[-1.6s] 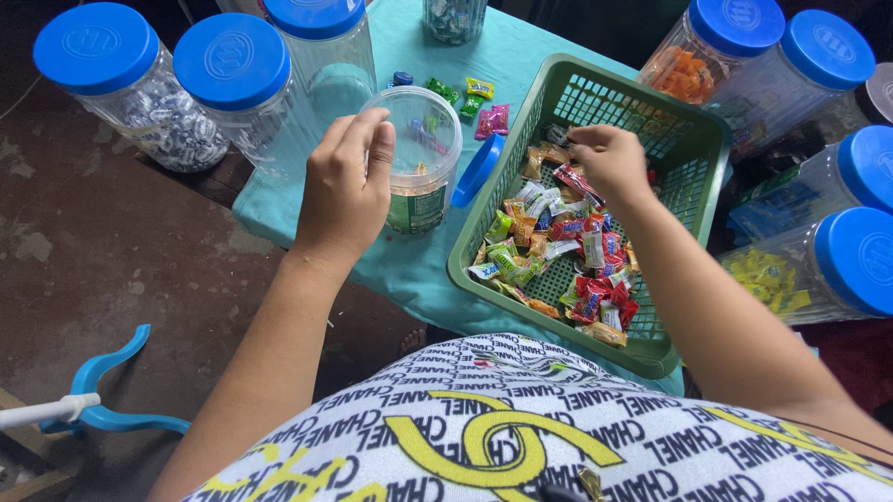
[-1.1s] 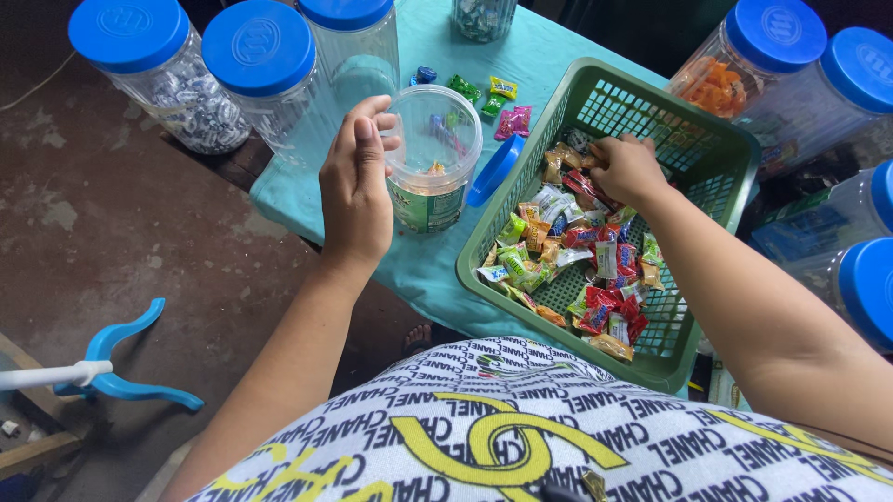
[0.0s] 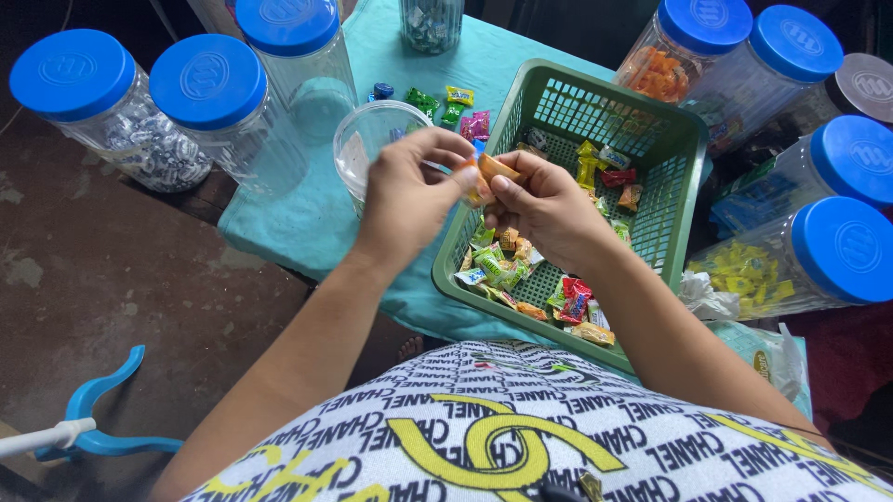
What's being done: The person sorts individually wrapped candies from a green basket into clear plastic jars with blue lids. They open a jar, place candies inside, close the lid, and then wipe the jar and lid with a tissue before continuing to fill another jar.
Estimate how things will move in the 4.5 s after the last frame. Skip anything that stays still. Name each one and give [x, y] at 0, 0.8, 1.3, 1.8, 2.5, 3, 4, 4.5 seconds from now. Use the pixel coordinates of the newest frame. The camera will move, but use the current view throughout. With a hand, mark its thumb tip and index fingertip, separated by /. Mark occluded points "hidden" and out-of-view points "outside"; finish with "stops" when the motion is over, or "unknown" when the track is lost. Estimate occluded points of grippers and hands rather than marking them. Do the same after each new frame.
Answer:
orange wrapped candy: [631, 197] [631, 197] [569, 189] [494, 179] hidden hidden hidden hidden
orange wrapped candy: [558, 194] [558, 194] [558, 194] [558, 192] [557, 188] [554, 164] [383, 95] [372, 139]
left hand: [476, 173]/[470, 153] [346, 137]/[348, 125] [378, 139]/[382, 131] [482, 175]/[475, 154] [387, 134]/[379, 129] [439, 140]/[443, 140] [388, 105]/[381, 92] [397, 143]/[390, 127]
right hand: [496, 177]/[481, 172] [500, 161]/[496, 139] [621, 208]/[617, 195] [491, 192]/[489, 168] [556, 209]/[566, 175] [540, 179]/[548, 162] [611, 184]/[613, 153] [621, 251]/[618, 243]

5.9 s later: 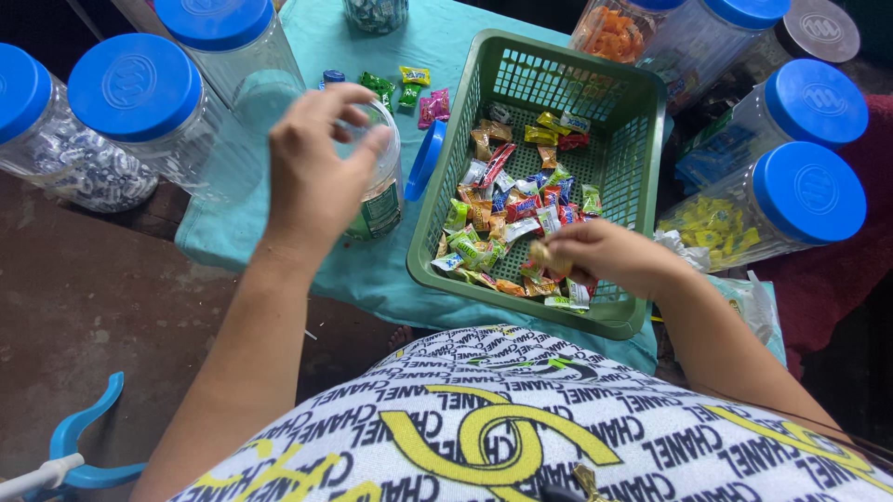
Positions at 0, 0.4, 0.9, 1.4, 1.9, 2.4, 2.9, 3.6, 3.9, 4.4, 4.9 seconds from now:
orange wrapped candy: [548, 258] [508, 204] [326, 151] hidden hidden hidden hidden hidden hidden hidden hidden
orange wrapped candy: [509, 287] [509, 287] [501, 286] [493, 285] [472, 181] [364, 120] hidden hidden hidden hidden hidden
orange wrapped candy: [540, 287] [540, 287] [540, 287] [540, 287] [540, 287] [535, 285] [521, 260] [340, 124] hidden hidden hidden
orange wrapped candy: hidden hidden hidden hidden hidden hidden hidden hidden [489, 216] [453, 157] hidden
left hand: [389, 137]/[374, 102] [496, 190]/[494, 168] [310, 126]/[297, 103] [395, 132]/[393, 120] [473, 155]/[471, 146] [349, 105]/[345, 101] [356, 128]/[351, 113] [351, 125]/[343, 107] [352, 129]/[342, 98] [444, 153]/[448, 142] [319, 118]/[304, 83]
right hand: [547, 250]/[538, 258] [528, 173]/[498, 171] [519, 285]/[492, 271] [505, 291]/[494, 285] [501, 178]/[494, 172] [549, 284]/[507, 282] [522, 271]/[512, 252] [483, 194]/[479, 180] [484, 229]/[482, 214] [475, 177]/[475, 163] [496, 238]/[490, 228]

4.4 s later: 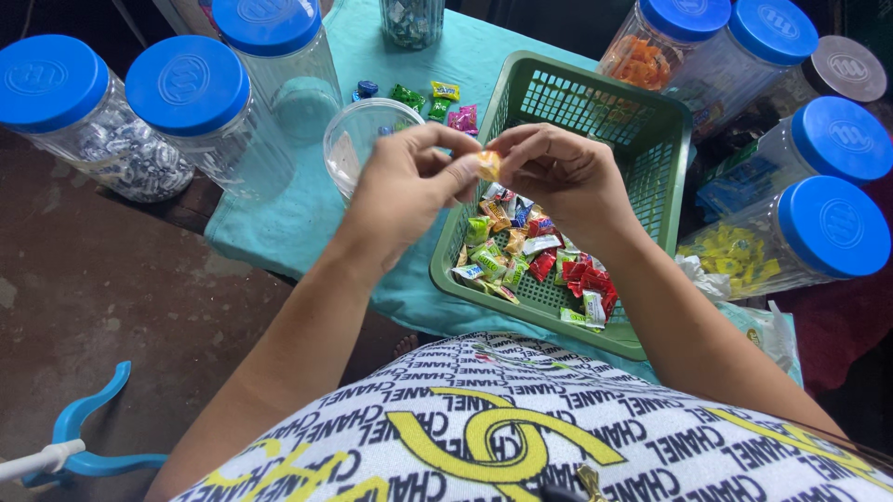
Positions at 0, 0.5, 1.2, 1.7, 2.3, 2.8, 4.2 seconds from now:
orange wrapped candy: hidden [518, 237] [490, 187] hidden hidden hidden hidden
orange wrapped candy: hidden hidden hidden hidden hidden [541, 261] [547, 168]
left hand: [480, 160]/[483, 150] [360, 119]/[348, 84] [503, 201]/[508, 165] [363, 124]/[350, 97] [408, 133]/[400, 118] [438, 143]/[434, 128] [448, 142]/[453, 139]
right hand: [506, 185]/[508, 171] [516, 248]/[511, 237] [504, 187]/[478, 185] [508, 268]/[503, 246] [512, 298]/[510, 275] [544, 259]/[540, 254] [568, 184]/[571, 178]

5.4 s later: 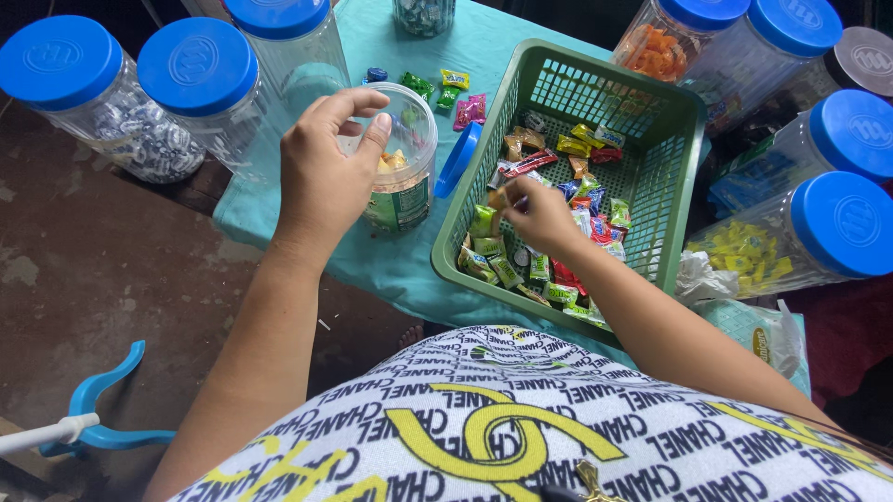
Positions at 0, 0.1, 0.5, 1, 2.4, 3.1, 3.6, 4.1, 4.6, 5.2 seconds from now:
orange wrapped candy: [498, 199] [503, 158] [468, 132] [364, 97] hidden hidden hidden hidden hidden hidden
orange wrapped candy: hidden [500, 211] [500, 211] [500, 211] [386, 97] hidden hidden hidden hidden hidden
orange wrapped candy: hidden hidden hidden hidden hidden [464, 266] [476, 189] [384, 122] hidden hidden
orange wrapped candy: [578, 166] [578, 166] [578, 166] [578, 166] [578, 166] [578, 166] [567, 161] [558, 157] [550, 154] [414, 153]
left hand: [389, 121]/[383, 99] [399, 120]/[393, 95] [451, 142]/[449, 140] [349, 89]/[345, 105] [374, 104]/[371, 94] [390, 136]/[388, 127] [471, 164]/[475, 160] [384, 117]/[376, 106] [406, 139]/[393, 113] [409, 151]/[402, 139]
right hand: [499, 206]/[498, 191] [503, 176]/[501, 156] [479, 146]/[474, 125] [490, 192]/[490, 176] [470, 222]/[468, 220] [464, 265]/[478, 251] [506, 193]/[504, 183] [545, 169]/[550, 145] [540, 161]/[549, 141] [460, 199]/[464, 154]

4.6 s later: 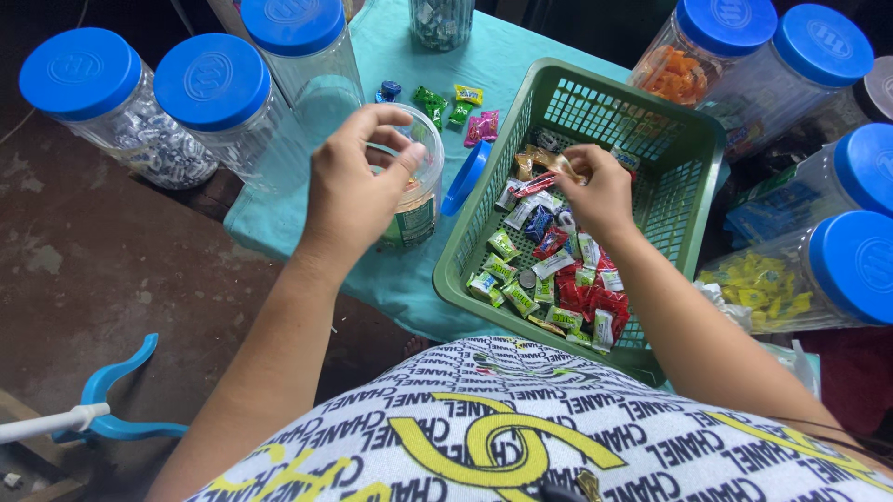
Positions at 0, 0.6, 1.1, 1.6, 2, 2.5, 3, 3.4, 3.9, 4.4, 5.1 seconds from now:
orange wrapped candy: [564, 167] [426, 165] hidden hidden hidden hidden hidden hidden hidden hidden hidden
orange wrapped candy: [540, 158] [540, 158] [538, 164] [551, 171] [505, 170] [374, 123] hidden hidden hidden hidden hidden
orange wrapped candy: [523, 166] [523, 166] [523, 166] [523, 166] [523, 166] [523, 166] [510, 188] [522, 185] [478, 158] hidden hidden
left hand: [420, 150]/[408, 123] [422, 162]/[416, 150] [382, 139]/[375, 126] [397, 134]/[392, 123] [496, 177]/[485, 144] [383, 120]/[375, 104] [382, 149]/[376, 131] [446, 173]/[438, 142] [455, 155]/[450, 127] [462, 155]/[440, 99] [474, 161]/[458, 124]
right hand: [554, 174]/[563, 155] [471, 210]/[476, 166] [547, 177]/[532, 151] [546, 174]/[554, 153] [525, 177]/[512, 164] [515, 214]/[512, 205] [510, 196]/[517, 167] [542, 195]/[538, 171] [566, 224]/[559, 186] [589, 308]/[582, 227] [604, 231]/[608, 213]

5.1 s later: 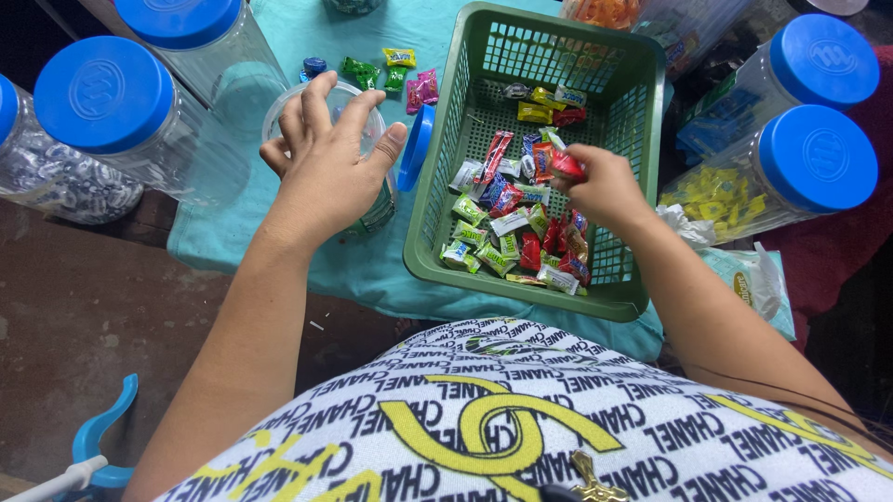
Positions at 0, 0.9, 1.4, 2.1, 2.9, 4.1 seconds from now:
red wrapped candy: [567, 166] [550, 154] hidden hidden hidden hidden
left hand: [403, 136]/[380, 100] [404, 136]/[380, 104] [386, 128]/[372, 102] [381, 118]/[377, 93] [341, 154]/[341, 139] [315, 110]/[309, 95]
right hand: [556, 185]/[557, 166] [585, 229]/[571, 208] [572, 245]/[564, 239] [557, 218]/[547, 214] [569, 255]/[555, 253] [556, 287]/[520, 252]

